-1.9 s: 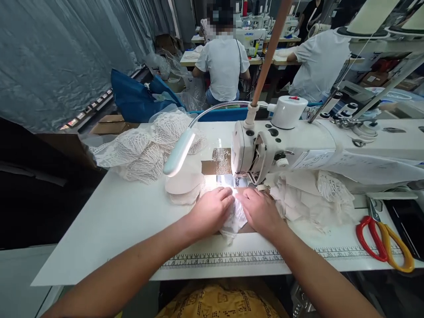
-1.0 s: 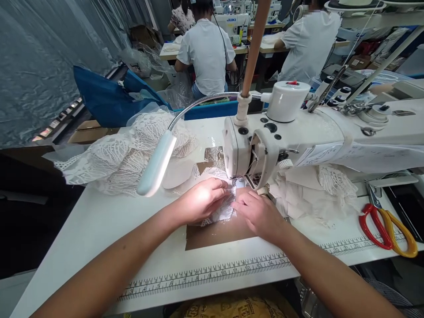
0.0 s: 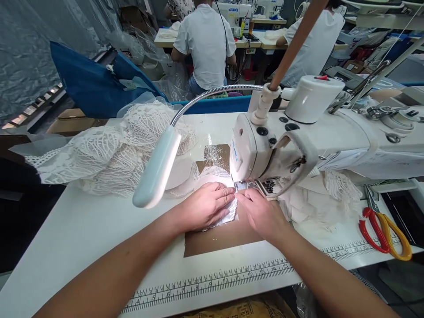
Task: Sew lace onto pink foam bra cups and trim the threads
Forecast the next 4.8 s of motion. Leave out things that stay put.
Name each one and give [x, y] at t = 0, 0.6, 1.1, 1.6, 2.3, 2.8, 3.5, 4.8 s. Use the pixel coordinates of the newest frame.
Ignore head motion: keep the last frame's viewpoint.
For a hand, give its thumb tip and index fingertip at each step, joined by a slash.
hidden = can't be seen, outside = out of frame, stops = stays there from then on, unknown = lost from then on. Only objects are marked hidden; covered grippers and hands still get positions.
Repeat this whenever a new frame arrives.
pink foam bra cup with white lace: [217, 196] [216, 196] [216, 195] [216, 194] [216, 194] [214, 191] [209, 184] [226, 258]
small black thread snips: hidden hidden hidden hidden hidden hidden [262, 191] [247, 218]
left hand: [229, 211]/[238, 198] [228, 211]/[239, 199] [224, 203]/[231, 202] [224, 201]/[227, 201] [226, 197]/[225, 197] [228, 207]/[226, 198] [224, 199]/[225, 182] [235, 233]/[231, 231]
right hand: [251, 203]/[236, 196] [251, 210]/[238, 208] [250, 210]/[237, 207] [251, 209]/[239, 208] [252, 204]/[238, 200] [251, 206]/[237, 203] [264, 194]/[257, 187] [239, 223]/[235, 221]

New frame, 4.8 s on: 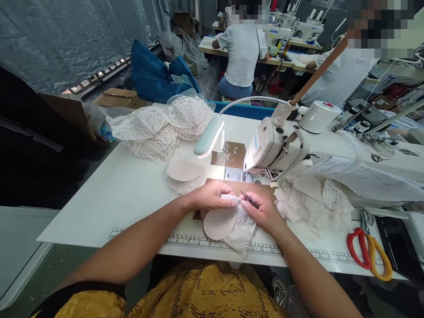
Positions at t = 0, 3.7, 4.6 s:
pink foam bra cup with white lace: [227, 223] [238, 223] [226, 227]
small black thread snips: [250, 200] hidden [248, 218]
left hand: [239, 204]/[235, 205] [244, 205]/[242, 200] [227, 202]/[229, 207]
right hand: [243, 201]/[239, 201] [248, 211]/[249, 210] [246, 223]/[242, 216]

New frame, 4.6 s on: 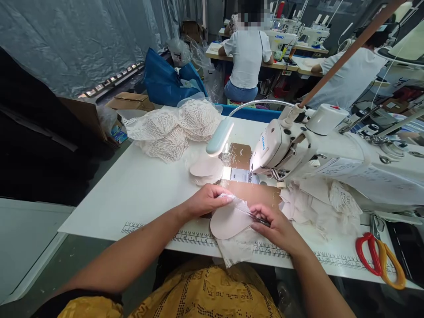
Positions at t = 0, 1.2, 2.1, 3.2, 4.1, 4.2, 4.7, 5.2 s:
pink foam bra cup with white lace: [233, 224] [226, 224] [257, 233] [257, 233] [257, 233] [257, 233] [257, 233] [251, 227]
pink foam bra cup with white lace: [206, 169] hidden [220, 212] [215, 209] [216, 213] [215, 213] [214, 215] [207, 219]
small black thread snips: [254, 217] [242, 209] [239, 188] [246, 180] [238, 192] [239, 193] [248, 188] [273, 212]
left hand: [234, 200]/[236, 205] [221, 189]/[214, 194] [231, 193]/[223, 193] [229, 190]/[230, 191] [232, 193]/[224, 199] [232, 194]/[223, 199] [229, 195]/[228, 198] [198, 208]/[198, 210]
right hand: [252, 222]/[249, 215] [233, 212]/[231, 198] [230, 191]/[231, 192] [246, 181]/[239, 178] [233, 193]/[231, 194] [233, 195]/[231, 193] [243, 190]/[241, 189] [262, 212]/[263, 216]

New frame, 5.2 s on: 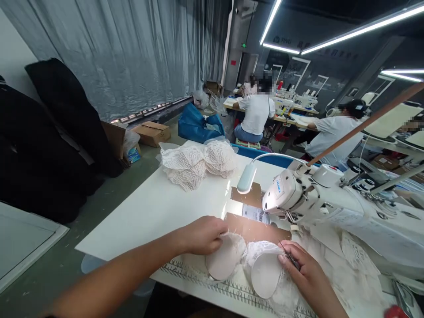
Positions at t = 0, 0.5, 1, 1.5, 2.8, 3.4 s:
pink foam bra cup with white lace: [267, 272] [210, 150] [222, 151] stops
pink foam bra cup with white lace: [224, 255] [179, 142] [186, 164] [186, 156] stops
small black thread snips: [290, 257] [218, 162] [232, 189] [360, 283] outside hidden
pink foam bra cup with white lace: hidden hidden hidden [329, 256] [384, 299] [256, 285]
left hand: [217, 240]/[218, 242] [174, 135]/[175, 135] [200, 170]/[196, 150] [236, 228]/[248, 220] [356, 305]/[354, 262] [257, 272]/[250, 276]
right hand: [279, 255]/[279, 261] [217, 164]/[212, 156] [233, 194]/[223, 183] [333, 270]/[324, 261] [383, 299]/[373, 289] [280, 274]/[279, 248]

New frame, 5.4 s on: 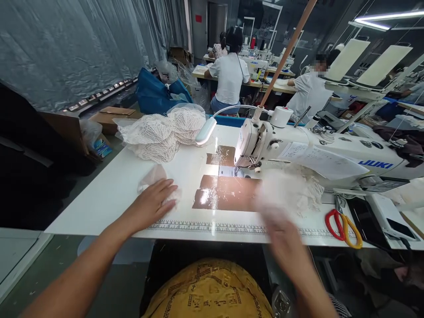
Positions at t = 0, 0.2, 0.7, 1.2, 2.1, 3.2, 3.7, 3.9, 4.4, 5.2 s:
pink foam bra cup with white lace: [278, 194] [172, 283] [231, 213] [218, 243] [224, 194] [205, 211] [207, 213] [208, 211] [212, 213] [220, 205]
left hand: [176, 202]/[177, 189] [178, 198]/[180, 187] [217, 213]/[213, 220] [217, 239]/[222, 197] [206, 195]/[218, 193] [209, 218]/[211, 213] [212, 205]/[212, 211] [216, 205]/[214, 211] [219, 200]/[220, 199] [227, 203]/[220, 212]
right hand: [238, 242]/[233, 243] [198, 298]/[200, 292] [252, 215]/[256, 218] [226, 238]/[230, 235] [232, 200]/[239, 212] [215, 207]/[218, 213] [218, 203]/[221, 209] [221, 201]/[221, 200] [221, 205]/[227, 211] [226, 201]/[233, 208]

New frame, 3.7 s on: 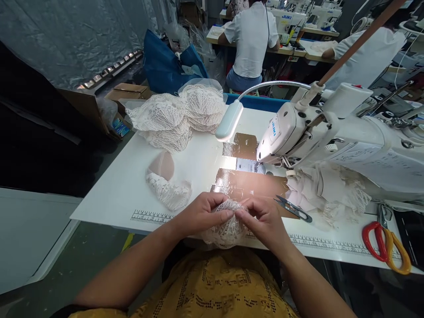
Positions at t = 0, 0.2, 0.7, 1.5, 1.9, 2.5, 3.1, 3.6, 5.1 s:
pink foam bra cup with white lace: [166, 181] [166, 181] [166, 181] [166, 181] [166, 181] [166, 181] [166, 181] [166, 181] [190, 197]
pink foam bra cup with white lace: [227, 224] [229, 223] [234, 227] [244, 218] [228, 183] [241, 177] [241, 171] [241, 167] [210, 184]
left hand: [233, 214]/[231, 217] [237, 213]/[234, 217] [242, 210]/[242, 206] [252, 214]/[241, 220] [229, 171]/[222, 178] [260, 191]/[250, 194] [254, 175]/[255, 172] [251, 171]/[255, 169] [173, 213]/[173, 210]
right hand: [239, 210]/[242, 217] [243, 208]/[242, 205] [243, 213]/[249, 220] [250, 209]/[256, 216] [273, 196]/[268, 195] [265, 189]/[257, 191] [266, 183]/[254, 176] [266, 183]/[254, 173] [240, 225]/[234, 187]

